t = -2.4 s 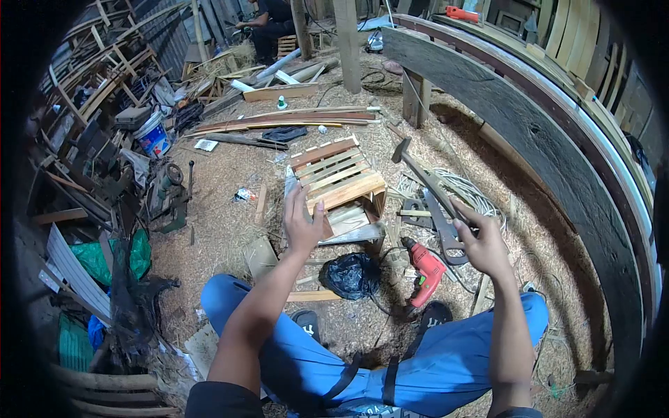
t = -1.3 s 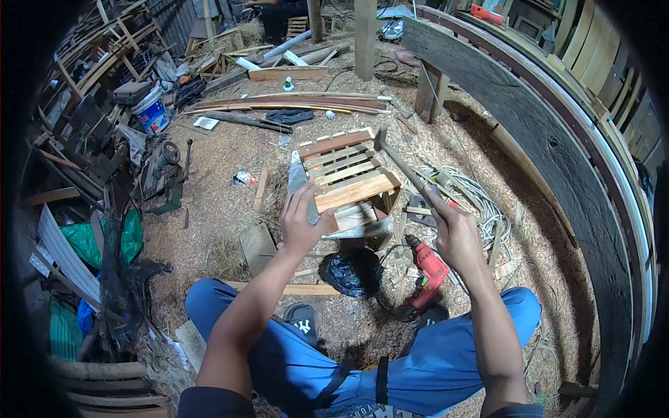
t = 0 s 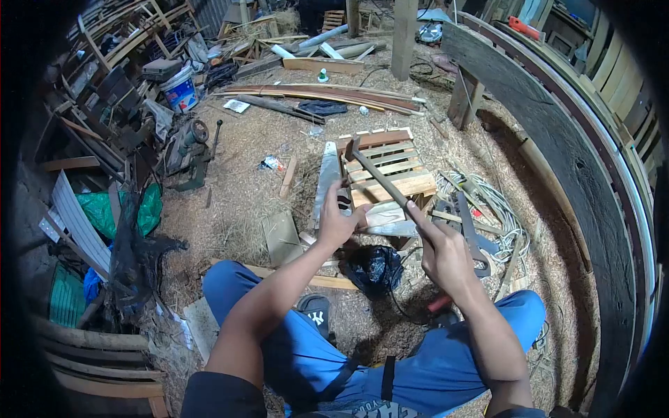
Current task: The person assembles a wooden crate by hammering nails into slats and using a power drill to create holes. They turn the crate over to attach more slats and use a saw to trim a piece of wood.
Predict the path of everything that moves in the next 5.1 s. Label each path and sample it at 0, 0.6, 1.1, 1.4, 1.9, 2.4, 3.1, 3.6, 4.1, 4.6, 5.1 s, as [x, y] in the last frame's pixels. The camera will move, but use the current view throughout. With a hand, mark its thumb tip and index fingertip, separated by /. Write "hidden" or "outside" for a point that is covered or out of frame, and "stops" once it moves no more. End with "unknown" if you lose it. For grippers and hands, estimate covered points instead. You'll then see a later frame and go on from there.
slatted wooden crate: [387, 178] [385, 178] [385, 177] [382, 176] [377, 171] [372, 160] [371, 150] [372, 151] [378, 166] [383, 177] [385, 179]
hammer with wooden handle: [384, 183] [382, 179] [379, 168] [385, 155] [417, 183] [420, 201] [420, 205] [422, 208] [458, 200] [456, 217] [441, 214]
left hand: [366, 205]/[341, 179] [367, 204]/[345, 180] [366, 205]/[345, 180] [369, 208]/[344, 177] [355, 168]/[338, 143] [328, 122]/[336, 130] [327, 115]/[333, 119] [329, 118]/[333, 122] [341, 131]/[340, 131] [352, 155]/[340, 144] [360, 155]/[342, 144]
right hand: [426, 235]/[411, 201] [420, 216]/[407, 186] [415, 210]/[398, 180] [419, 200]/[408, 169] [454, 226]/[446, 205] [452, 239]/[444, 220] [440, 234]/[435, 217] [442, 234]/[438, 218] [483, 233]/[480, 216] [484, 253]/[481, 237] [463, 255]/[459, 229]

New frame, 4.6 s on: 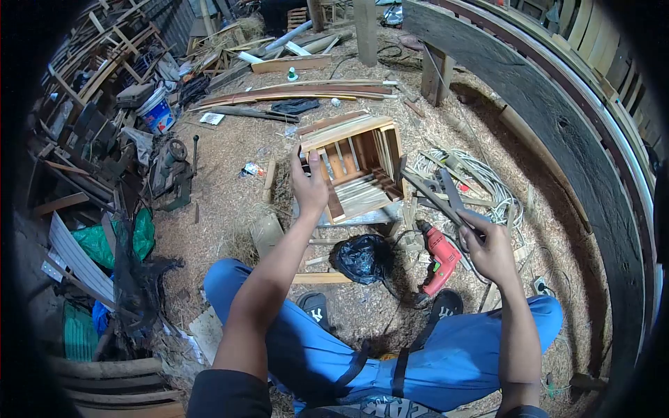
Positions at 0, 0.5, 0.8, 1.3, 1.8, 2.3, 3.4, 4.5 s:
slatted wooden crate: [350, 166] [352, 167] [349, 161] [367, 165] [369, 178] stops
hammer with wooden handle: [432, 195] [414, 194] [410, 185] [414, 198] [417, 216] [411, 216] [407, 212] [407, 208]
left hand: [314, 149]/[302, 140] [321, 148]/[304, 140] [315, 138]/[300, 135] [363, 175]/[339, 151] [361, 207]/[337, 178] [363, 210]/[338, 178] [363, 211]/[338, 181] [366, 204]/[342, 174]
right hand: [467, 229]/[462, 212] [444, 234]/[435, 207] [443, 227]/[432, 198] [445, 232]/[433, 210] [440, 243]/[428, 221] [436, 244]/[423, 222] [434, 248]/[420, 216] [434, 252]/[423, 216]

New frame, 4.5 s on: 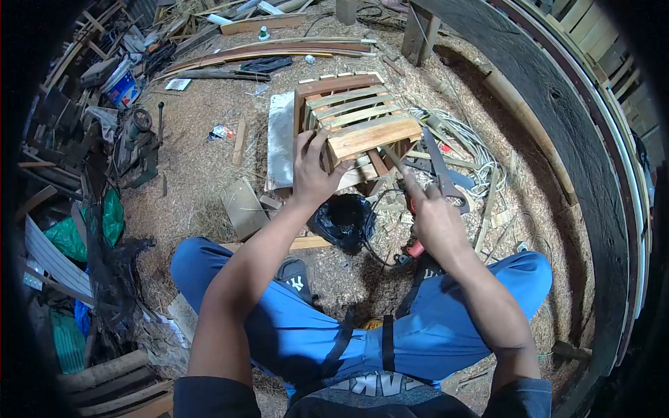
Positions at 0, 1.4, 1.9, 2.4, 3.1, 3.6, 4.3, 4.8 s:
slatted wooden crate: [355, 127] [350, 120] [340, 118] [358, 129] [359, 127] [360, 126] [352, 123] [344, 116]
hammer with wooden handle: [397, 164] [397, 140] [388, 136] [402, 160] [398, 156] [398, 147] [407, 142] [414, 133]
left hand: [352, 159]/[325, 126] [333, 109]/[307, 93] [313, 100]/[296, 94] [357, 159]/[329, 126] [353, 155]/[327, 122] [352, 155]/[327, 122] [335, 119]/[311, 98] [312, 96]/[295, 87]
right hand: [427, 212]/[414, 173] [422, 203]/[414, 163] [415, 182]/[405, 152] [418, 187]/[405, 157] [419, 185]/[404, 157] [419, 181]/[404, 145] [434, 196]/[421, 157] [450, 192]/[434, 150]

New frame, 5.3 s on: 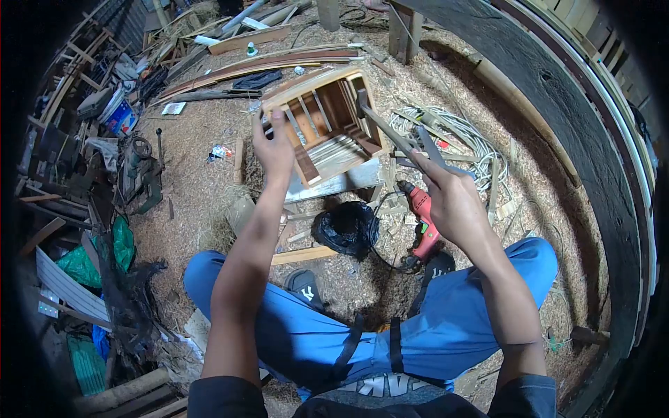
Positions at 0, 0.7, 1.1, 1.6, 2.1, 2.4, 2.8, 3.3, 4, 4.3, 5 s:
slatted wooden crate: [325, 123] [284, 132] [303, 132] [318, 132] [312, 129] [305, 126] [319, 137] [316, 134] stops
hammer with wooden handle: [392, 135] [423, 97] [418, 103] [406, 109] [380, 96] [380, 83] [362, 104] [359, 119] [291, 55] [283, 63] [287, 66]
left hand: [278, 107]/[270, 105] [222, 141]/[241, 135] [240, 139]/[265, 130] [291, 156]/[303, 141] [269, 150]/[291, 141] [271, 152]/[289, 151] [281, 167]/[299, 171] [288, 172]/[304, 173] [267, 125]/[280, 139] stops
right hand: [434, 185]/[418, 151] [455, 154]/[450, 121] [453, 158]/[447, 129] [444, 163]/[438, 132] [420, 173]/[416, 131] [415, 166]/[409, 122] [403, 166]/[394, 126] [397, 161]/[382, 131] [341, 113]/[323, 79] [331, 120]/[309, 88] [337, 104]/[313, 71]

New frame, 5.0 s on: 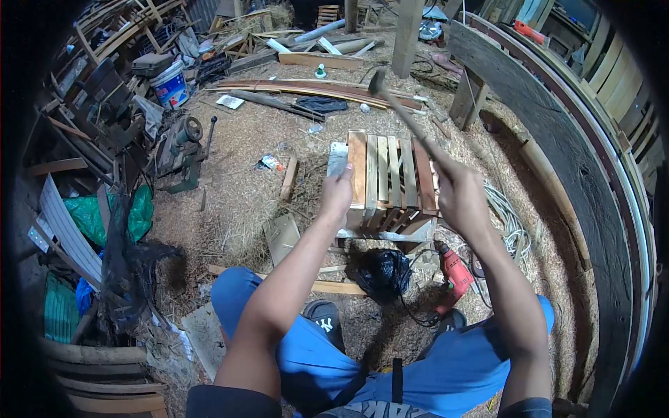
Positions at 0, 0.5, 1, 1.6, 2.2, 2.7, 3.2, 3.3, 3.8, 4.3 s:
slatted wooden crate: [391, 183] [390, 182] [390, 183] [390, 183] [385, 179] [374, 136] [440, 156] [443, 158] [455, 136] [469, 143]
hammer with wooden handle: [408, 120] [415, 166] [460, 137] [465, 167] [471, 175] [421, 207] [428, 239] stops
left hand: [349, 160]/[355, 177] [348, 161]/[355, 173] [349, 163]/[354, 176] [351, 163]/[350, 172] [342, 153]/[354, 153] [311, 143]/[325, 131] [366, 143]/[385, 139] [373, 147]/[392, 147] [380, 143]/[397, 143] [384, 128]/[391, 124]
right hand: [440, 171]/[431, 135] [448, 201]/[433, 174] [472, 195]/[465, 164] [482, 215]/[470, 186] [467, 201]/[467, 195] [422, 208]/[423, 216] [507, 157]/[483, 150] [516, 160]/[496, 148] [521, 192]/[525, 158] [555, 177]/[527, 152]

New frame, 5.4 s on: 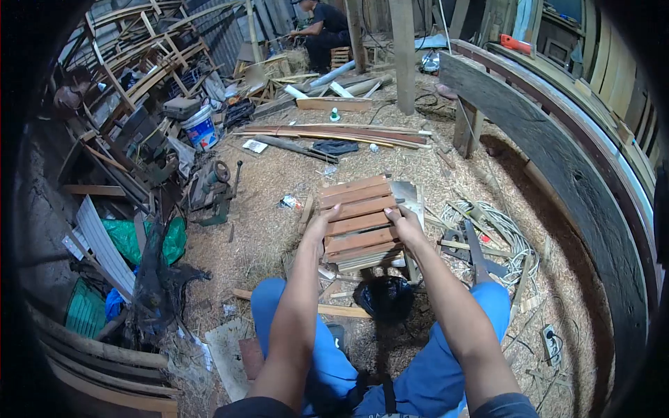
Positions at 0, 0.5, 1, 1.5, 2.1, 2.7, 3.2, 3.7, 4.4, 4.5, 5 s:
slatted wooden crate: [359, 220] [357, 217] [359, 209] [358, 203] [358, 219] [358, 213] [358, 214] [359, 214] [358, 220] [360, 223] [397, 219]
left hand: [338, 201]/[338, 201] [337, 202]/[319, 192] [347, 203]/[340, 183] [347, 206]/[338, 183] [348, 206]/[338, 184] [350, 201]/[339, 178] [351, 203]/[340, 182] [352, 203]/[339, 181] [345, 198]/[324, 195] [343, 200]/[328, 203] [359, 215]/[372, 198]
right hand: [386, 206]/[383, 204] [383, 210]/[391, 190] [361, 208]/[372, 178] [361, 211]/[371, 180] unknown

